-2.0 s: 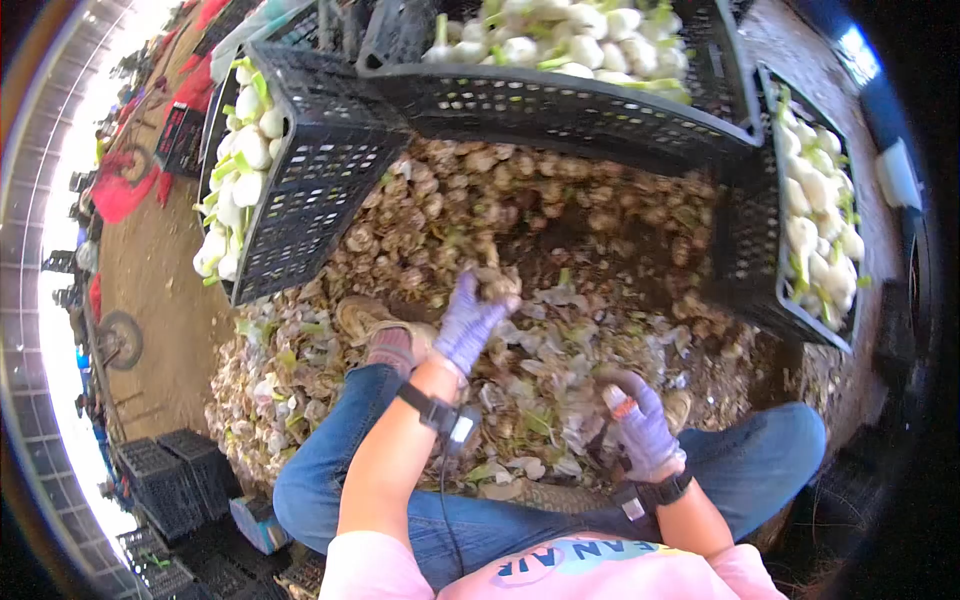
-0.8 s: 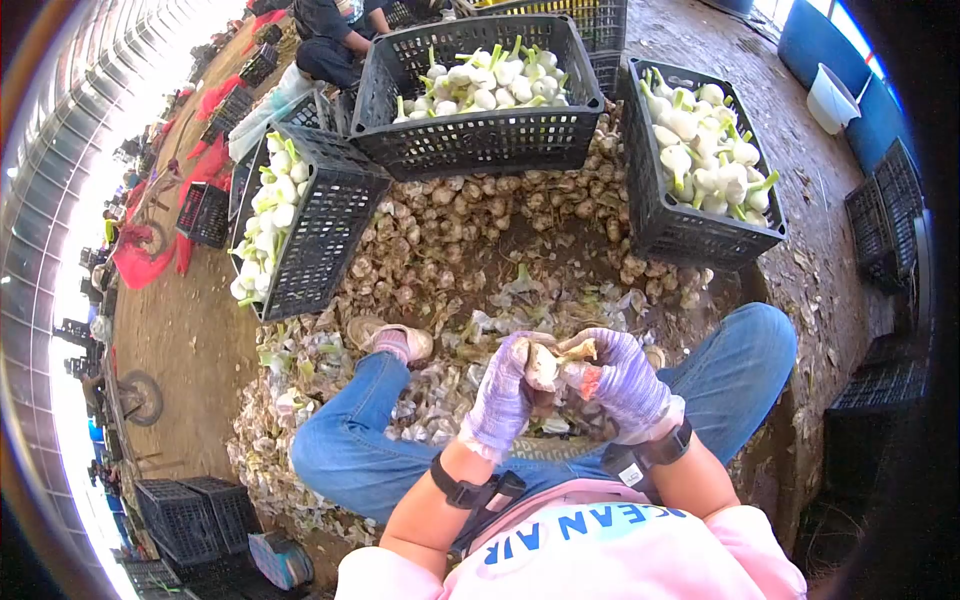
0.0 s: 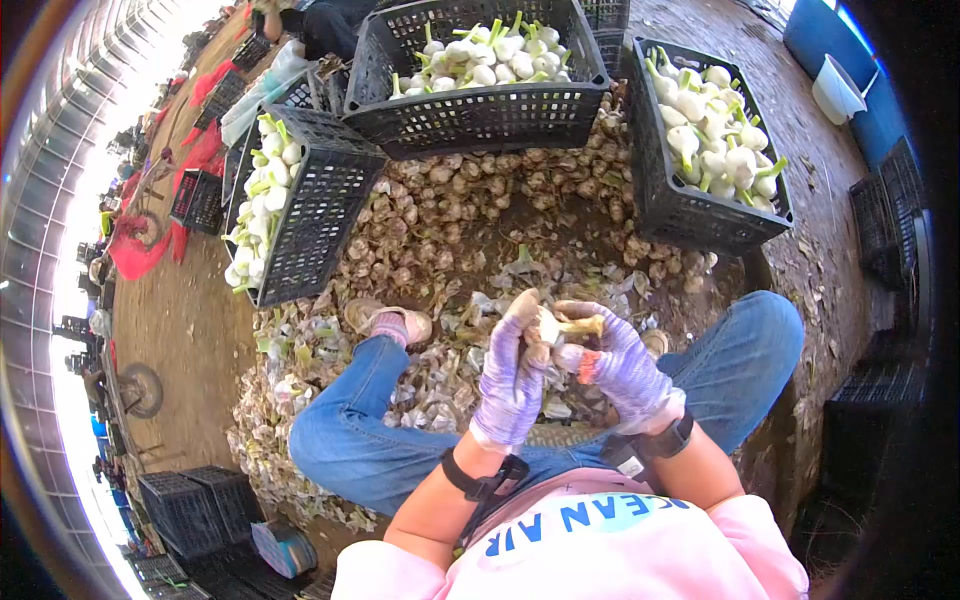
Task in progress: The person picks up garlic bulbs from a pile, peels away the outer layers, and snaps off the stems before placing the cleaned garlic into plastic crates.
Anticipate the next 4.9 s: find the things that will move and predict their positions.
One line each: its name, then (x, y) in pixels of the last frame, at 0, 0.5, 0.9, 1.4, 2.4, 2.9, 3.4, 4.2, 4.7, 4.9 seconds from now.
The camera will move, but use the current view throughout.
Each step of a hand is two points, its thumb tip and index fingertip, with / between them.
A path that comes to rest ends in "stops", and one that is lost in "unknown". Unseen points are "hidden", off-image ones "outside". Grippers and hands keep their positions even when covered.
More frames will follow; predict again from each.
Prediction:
garlic bulb: (543, 328) (542, 347) (552, 352) (552, 358) (530, 333) hidden hidden hidden hidden hidden
garlic bulb: hidden hidden hidden hidden hidden hidden (500, 218) (551, 343) (544, 357) (533, 354)
left hand: (547, 350)/(529, 302) (528, 322)/(545, 333) (529, 326)/(540, 319) (536, 336)/(544, 329) (517, 314)/(536, 315) (434, 175)/(420, 169) (500, 211)/(492, 209) (569, 368)/(544, 314) (562, 381)/(545, 334) (497, 320)/(551, 345)
right hand: (565, 348)/(559, 313) (557, 365)/(557, 344) (564, 361)/(548, 357) (551, 376)/(550, 350) (546, 340)/(550, 322) (545, 336)/(546, 330) (558, 289)/(560, 276) (569, 336)/(567, 315) (580, 354)/(569, 345) (570, 364)/(563, 339)

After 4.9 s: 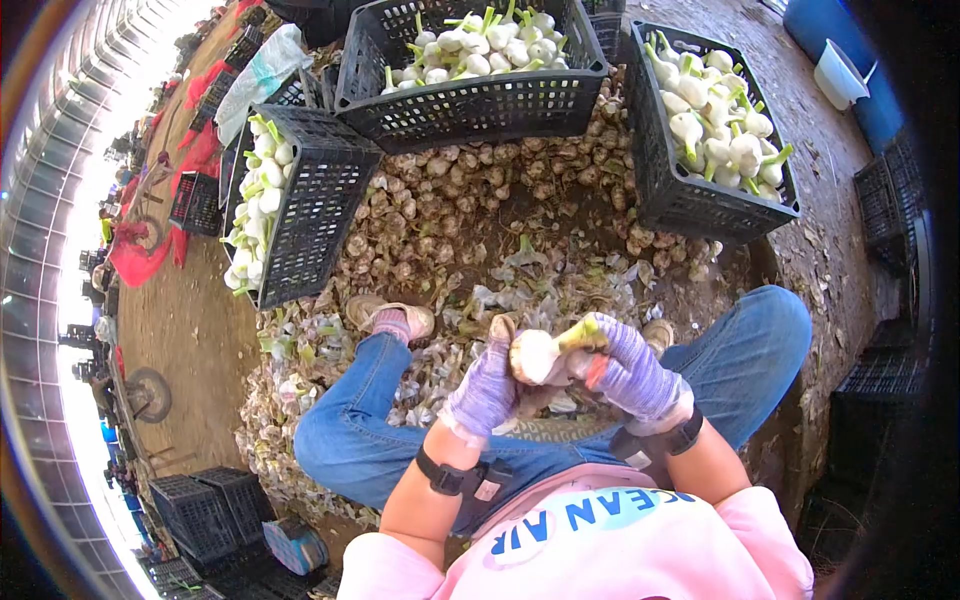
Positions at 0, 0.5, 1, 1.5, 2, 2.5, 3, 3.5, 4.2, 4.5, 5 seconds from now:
garlic bulb: (534, 355) (536, 347) (509, 326) (649, 93) (550, 171) (550, 171) (550, 171) (575, 179) hidden hidden hidden
garlic bulb: hidden hidden hidden hidden hidden hidden hidden (457, 232) (544, 304) (553, 346) (527, 335)
left hand: (496, 322)/(553, 344) (550, 366)/(541, 316) (481, 337)/(476, 300) (588, 146)/(584, 109) (455, 261)/(453, 256) (452, 235)/(435, 219) (476, 246)/(462, 222) (459, 240)/(444, 219) (576, 348)/(520, 266) (573, 380)/(543, 313) (485, 324)/(552, 315)
right hand: (571, 367)/(564, 342) (646, 320)/(583, 315) (708, 271)/(682, 259) (570, 348)/(565, 330) (550, 327)/(543, 329) (549, 306)/(545, 307) (586, 262)/(601, 241) (592, 223)/(596, 217) (607, 307)/(592, 266) (582, 322)/(570, 298) (568, 340)/(564, 324)

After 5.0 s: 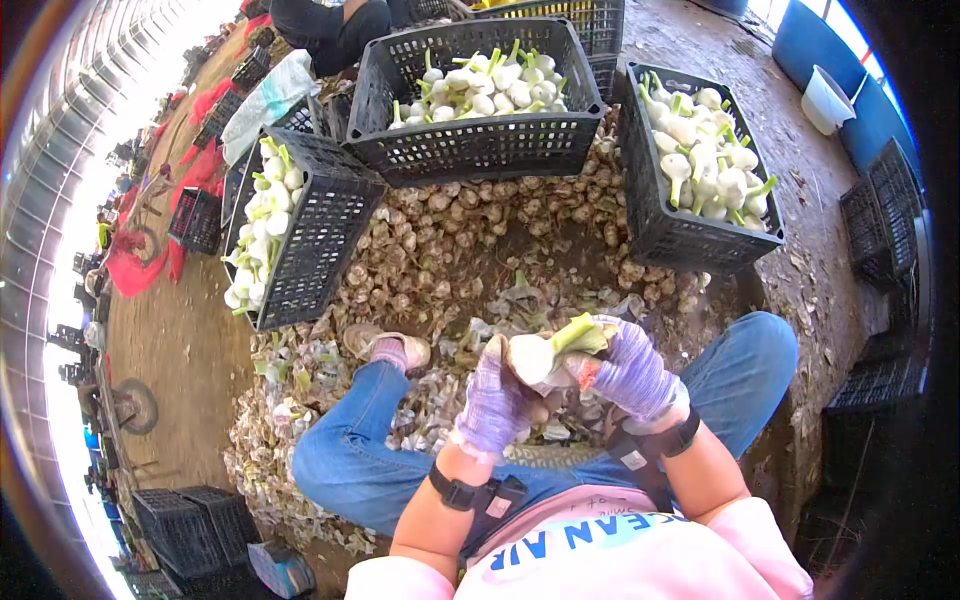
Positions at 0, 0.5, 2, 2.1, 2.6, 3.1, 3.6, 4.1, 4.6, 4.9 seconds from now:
garlic bulb: (530, 357) (547, 356) (503, 347) (510, 348) (568, 330) (701, 143) hidden hidden hidden hidden
left hand: (492, 346)/(552, 339) (522, 344)/(540, 330) (460, 340)/(483, 318) (470, 343)/(497, 324) (538, 339)/(540, 322) (502, 337)/(504, 321) (385, 243)/(264, 205) (369, 229)/(349, 220) (399, 264)/(385, 257) (440, 268)/(440, 254)
right hand: (567, 361)/(563, 347) (590, 340)/(565, 330) (604, 336)/(606, 299) (580, 362)/(583, 326) (559, 366)/(571, 306) (718, 133)/(708, 133) (576, 332)/(564, 313) (562, 357)/(557, 337) (554, 351)/(556, 342) (543, 314)/(545, 290)

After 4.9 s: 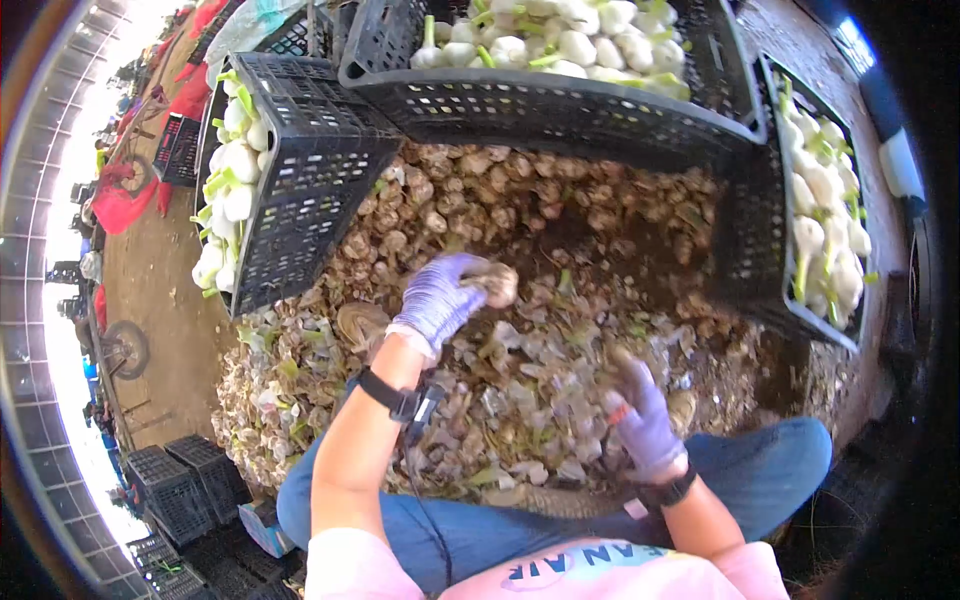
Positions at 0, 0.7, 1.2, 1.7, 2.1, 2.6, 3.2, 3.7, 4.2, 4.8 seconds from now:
garlic bulb: (497, 283) (618, 539) (607, 561) (600, 554) (593, 551) (593, 557) (586, 556) (603, 543) (602, 538) (594, 560)
left hand: (474, 290)/(477, 266) (629, 556)/(625, 504) (618, 586)/(613, 521) (610, 588)/(608, 511) (594, 583)/(599, 503) (596, 590)/(603, 508) (584, 562)/(601, 502) (595, 543)/(615, 495) (612, 555)/(610, 482) (607, 575)/(617, 545)
right hand: (609, 403)/(616, 359) (663, 539)/(666, 505) (654, 566)/(648, 532) (649, 555)/(640, 524) (640, 556)/(630, 527) (640, 555)/(629, 532) (626, 566)/(620, 538) (642, 556)/(623, 537) (704, 544)/(640, 520) (619, 567)/(632, 534)

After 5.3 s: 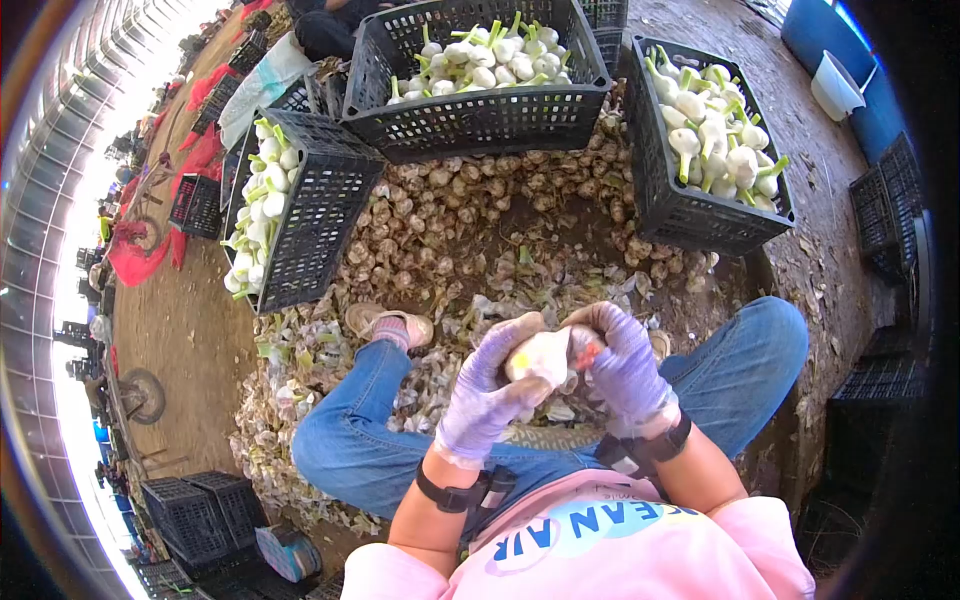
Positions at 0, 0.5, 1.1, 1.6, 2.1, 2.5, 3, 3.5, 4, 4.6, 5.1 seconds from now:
garlic bulb: (540, 360) (539, 345) (548, 326) (711, 126) hidden hidden hidden hidden hidden hidden hidden
garlic bulb: hidden hidden hidden hidden hidden (417, 227) (547, 297) (569, 364) (552, 357) (555, 347) (550, 339)
left hand: (549, 384)/(531, 321) (517, 348)/(523, 315) (523, 320)/(534, 303) (498, 286)/(498, 273) (417, 240)/(406, 229) (432, 233)/(413, 220) (575, 337)/(537, 266) (586, 406)/(557, 327) (552, 359)/(542, 320) (534, 337)/(548, 315) (532, 349)/(530, 314)
right hand: (574, 335)/(568, 329) (576, 344)/(584, 329) (562, 386)/(566, 295) (689, 146)/(698, 149) (559, 325)/(557, 319) (555, 328)/(551, 321) (575, 286)/(566, 269) (605, 357)/(588, 334) (584, 367)/(580, 339) (612, 357)/(580, 332) (671, 314)/(634, 312)

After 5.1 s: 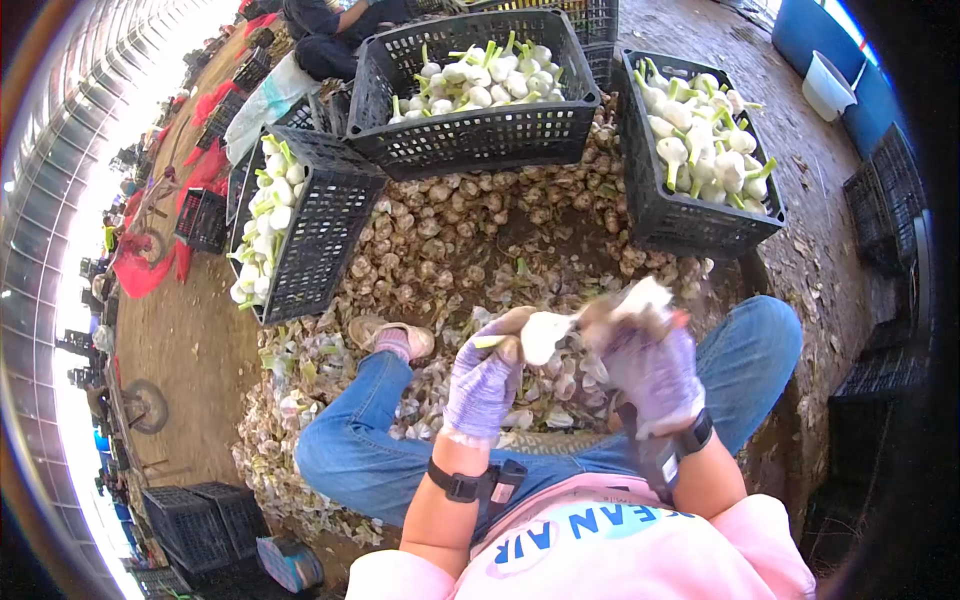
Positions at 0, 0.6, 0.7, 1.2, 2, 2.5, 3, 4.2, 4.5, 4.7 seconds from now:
garlic bulb: (542, 337) (524, 322) (518, 311) hidden hidden hidden hidden hidden hidden hidden
garlic bulb: hidden hidden hidden hidden (536, 278) (546, 363) (536, 362) (536, 355) (533, 349) (539, 360)
left hand: (524, 346)/(523, 315) (501, 323)/(507, 313) (493, 309)/(502, 300) (437, 253)/(432, 246) (552, 296)/(533, 265) (558, 393)/(535, 333) (502, 333)/(541, 342) (556, 390)/(525, 331) (546, 374)/(515, 328) (535, 383)/(527, 331)
right hand: (655, 309)/(620, 309) (532, 395)/(528, 384) (530, 392)/(524, 379) (557, 364)/(550, 350) (561, 281)/(558, 265) (579, 357)/(563, 340) (567, 374)/(564, 348) (562, 353)/(559, 338) (556, 374)/(559, 346) (570, 347)/(567, 341)

